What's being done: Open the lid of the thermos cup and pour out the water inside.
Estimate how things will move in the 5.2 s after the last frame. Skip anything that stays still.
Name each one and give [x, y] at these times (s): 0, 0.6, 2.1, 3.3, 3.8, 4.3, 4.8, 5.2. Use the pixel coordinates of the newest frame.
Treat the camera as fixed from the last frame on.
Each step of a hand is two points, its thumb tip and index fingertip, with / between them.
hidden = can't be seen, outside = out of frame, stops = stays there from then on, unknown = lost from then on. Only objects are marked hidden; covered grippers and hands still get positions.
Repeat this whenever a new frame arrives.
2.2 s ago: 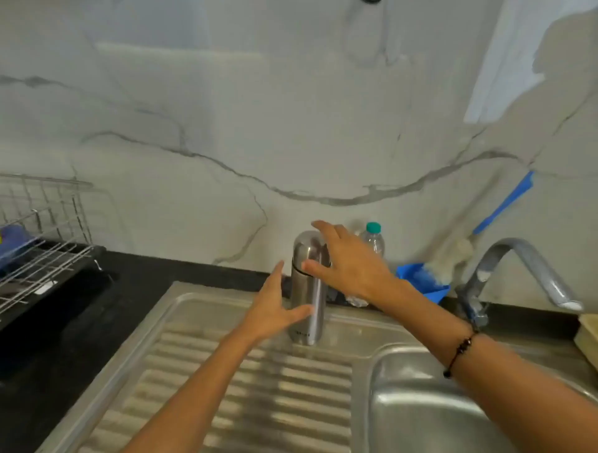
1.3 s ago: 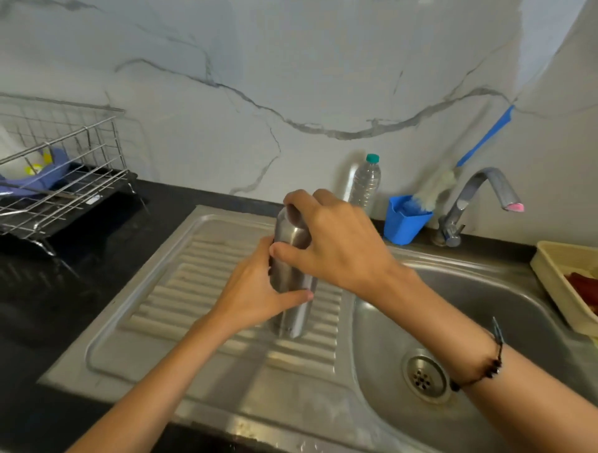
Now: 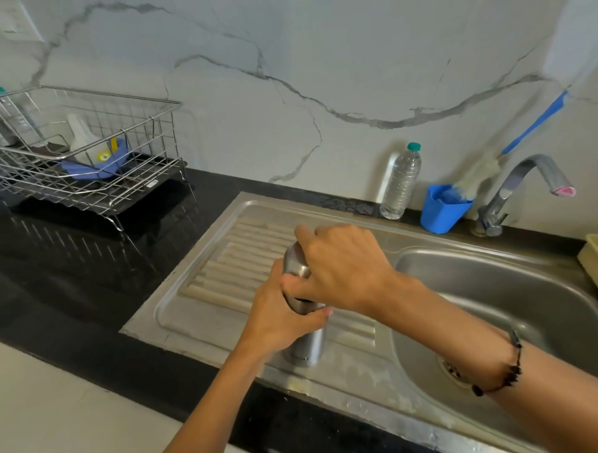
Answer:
steel thermos cup lid: [298, 264] [307, 278] [312, 283] [362, 254] [368, 251] stops
black thermos stopper: hidden hidden hidden [312, 267] [312, 267] [294, 270] [303, 268] [302, 266]
left hand: [330, 312]/[307, 274] [329, 320]/[318, 277] [332, 316]/[317, 274] [328, 319]/[314, 271] [335, 320]/[314, 270] [329, 314]/[311, 283] [333, 323]/[317, 282] [329, 324]/[318, 276]
right hand: [279, 268]/[306, 246] [295, 287]/[296, 259] [318, 298]/[271, 271] [363, 251]/[356, 235] [288, 218]/[325, 233] [270, 264]/[308, 257] [284, 277]/[307, 270] [277, 291]/[297, 246]

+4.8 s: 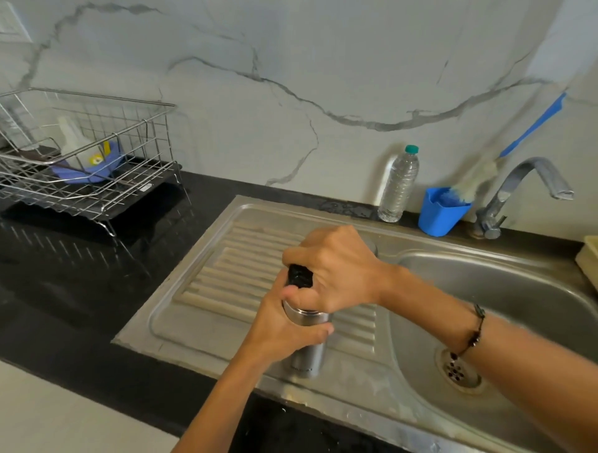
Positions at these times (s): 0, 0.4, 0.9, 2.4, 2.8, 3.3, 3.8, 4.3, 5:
stainless steel thermos body: [307, 340] [305, 339] [304, 341] [303, 340] [305, 328] [306, 329] [306, 328] [441, 321] [494, 315]
black thermos stopper: [301, 277] [301, 275] [304, 277] [305, 281] [348, 220] [347, 289] stops
left hand: [333, 333]/[316, 290] [328, 333]/[316, 284] [326, 331]/[310, 282] [330, 331]/[312, 275] [326, 331]/[309, 280] [332, 334]/[310, 278] [333, 333]/[313, 286] [477, 337]/[456, 284] [526, 350]/[526, 311]
right hand: [281, 287]/[306, 279] [274, 302]/[295, 254] [287, 301]/[285, 268] [300, 301]/[277, 276] [352, 238]/[319, 217] [349, 293]/[338, 278] [363, 289]/[359, 257] [558, 413]/[556, 432] [559, 416]/[570, 445]

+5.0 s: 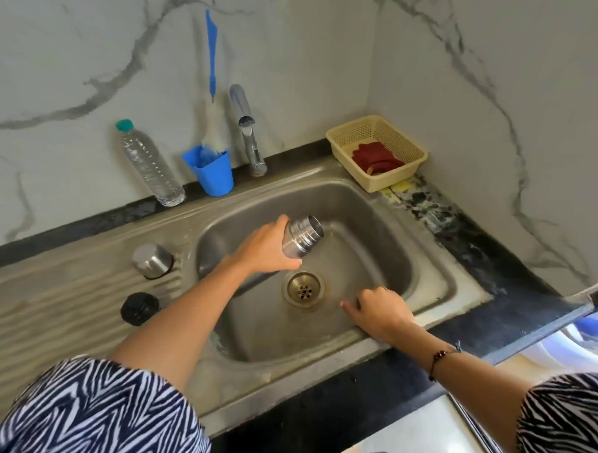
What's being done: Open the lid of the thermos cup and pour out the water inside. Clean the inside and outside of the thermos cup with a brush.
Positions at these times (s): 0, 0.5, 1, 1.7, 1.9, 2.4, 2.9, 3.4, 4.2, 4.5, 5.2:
stainless steel thermos body: [271, 249] [261, 236] [249, 238] [244, 237] [242, 238] [240, 232] [237, 215] [241, 221] [194, 214] [196, 208] [136, 193]
left hand: [301, 263]/[293, 229] [291, 250]/[290, 217] [283, 253]/[283, 221] [279, 255]/[279, 224] [277, 256]/[277, 226] [274, 254]/[277, 222] [264, 243]/[278, 213] [264, 249]/[283, 220] [211, 237]/[222, 184] [180, 186]/[174, 187] [106, 176]/[117, 189]
right hand: [341, 296]/[360, 307] [343, 293]/[360, 305] [343, 293]/[362, 306] [343, 294]/[363, 308] [344, 294]/[363, 309] [343, 294]/[361, 308] [343, 294]/[362, 310] [340, 299]/[354, 288] [236, 256]/[249, 241] [233, 264]/[239, 249] [193, 93]/[193, 96]

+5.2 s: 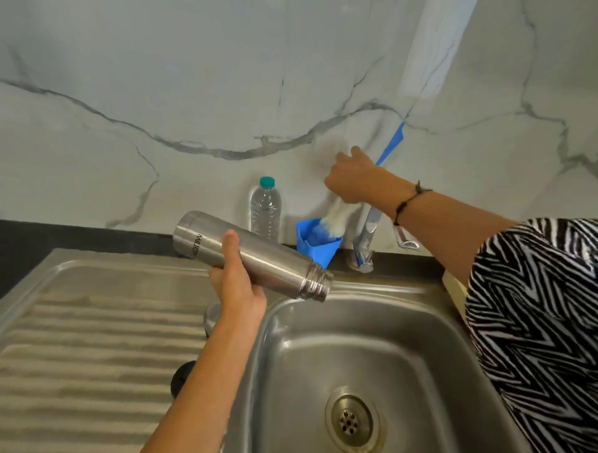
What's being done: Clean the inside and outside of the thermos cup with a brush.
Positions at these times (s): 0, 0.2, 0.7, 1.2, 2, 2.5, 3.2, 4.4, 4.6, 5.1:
stainless steel thermos body: [251, 256] [245, 256] [247, 269] [222, 274] [201, 300] [240, 310] [222, 256] [231, 242] [264, 270] [266, 276]
blue and white bottle brush: [360, 187] [360, 185] [371, 163] [432, 180] [399, 365] [378, 370] [357, 362] [310, 368] [313, 358] [323, 363]
left hand: [237, 232]/[234, 242] [229, 230]/[227, 241] [231, 244]/[229, 257] [201, 249]/[204, 263] [186, 275]/[179, 299] [235, 283]/[223, 294] [218, 231]/[207, 237] [252, 244]/[247, 245] [281, 264]/[269, 266] [286, 276]/[273, 272]
right hand: [346, 181]/[342, 181] [358, 182]/[355, 186] [366, 157]/[362, 163] [440, 171]/[422, 174] [423, 379]/[397, 357] [399, 384]/[383, 373] [433, 422]/[427, 437] [347, 420]/[348, 419] [333, 412]/[342, 399] outside

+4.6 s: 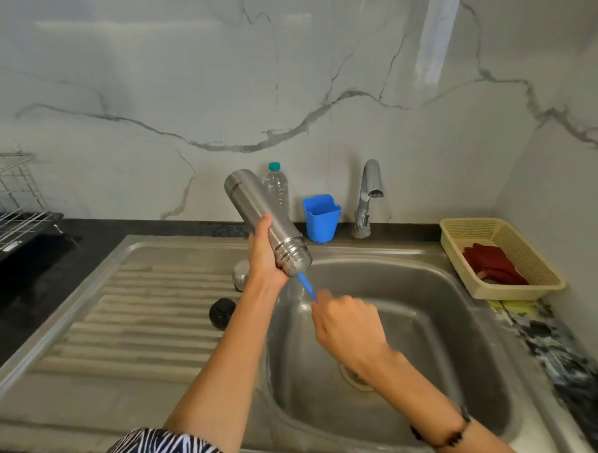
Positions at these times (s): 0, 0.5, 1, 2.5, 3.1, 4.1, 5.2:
stainless steel thermos body: [267, 221] [271, 228] [266, 217] [284, 230] [272, 222] [283, 253] [263, 255]
blue and white bottle brush: [303, 278] [314, 287] [313, 281] [321, 287] [321, 286] [336, 316] [331, 324]
left hand: [275, 210]/[275, 224] [283, 225]/[277, 228] [274, 212]/[275, 219] [292, 226]/[285, 232] [270, 233]/[300, 228] [298, 260]/[272, 252] [279, 256]/[280, 258]
right hand: [316, 310]/[322, 302] [346, 365]/[347, 340] [332, 307]/[339, 331] [347, 351]/[356, 335] [330, 311]/[342, 333] [365, 356]/[378, 360] [376, 387]/[381, 379]

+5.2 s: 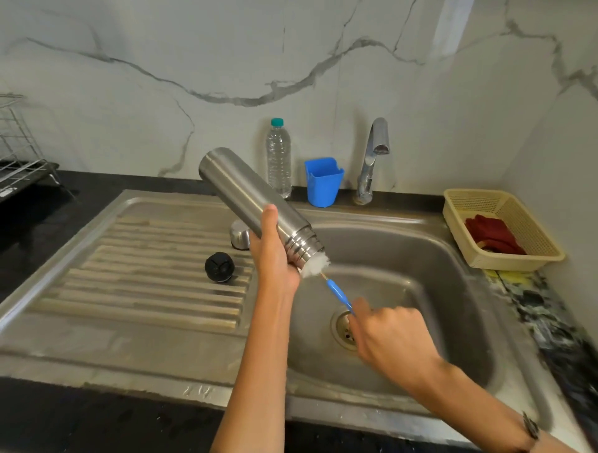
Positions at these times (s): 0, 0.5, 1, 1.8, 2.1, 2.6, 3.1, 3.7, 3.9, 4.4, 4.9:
stainless steel thermos body: [261, 206] [267, 203] [275, 205] [269, 211] [283, 208] [277, 205] [279, 212] [277, 214] [281, 218] [267, 216] [283, 208]
blue and white bottle brush: [325, 278] [321, 277] [333, 277] [331, 268] [340, 281] [341, 280] [343, 274] [344, 277] [340, 276] [346, 282] [338, 275]
left hand: [277, 208]/[278, 211] [290, 211]/[276, 216] [303, 216]/[279, 219] [293, 215]/[278, 222] [290, 210]/[304, 213] [290, 209]/[283, 210] [292, 213]/[282, 218] [289, 214]/[279, 218] [292, 216]/[283, 222] [279, 214]/[272, 218] [299, 209]/[290, 211]
right hand: [365, 339]/[371, 331] [333, 297]/[331, 323] [342, 288]/[346, 310] [343, 277]/[355, 301] [348, 297]/[356, 319] [355, 295]/[368, 320] [357, 294]/[365, 310] [359, 293]/[361, 294] [352, 293]/[352, 298] [368, 297]/[364, 315] [350, 286]/[344, 303]

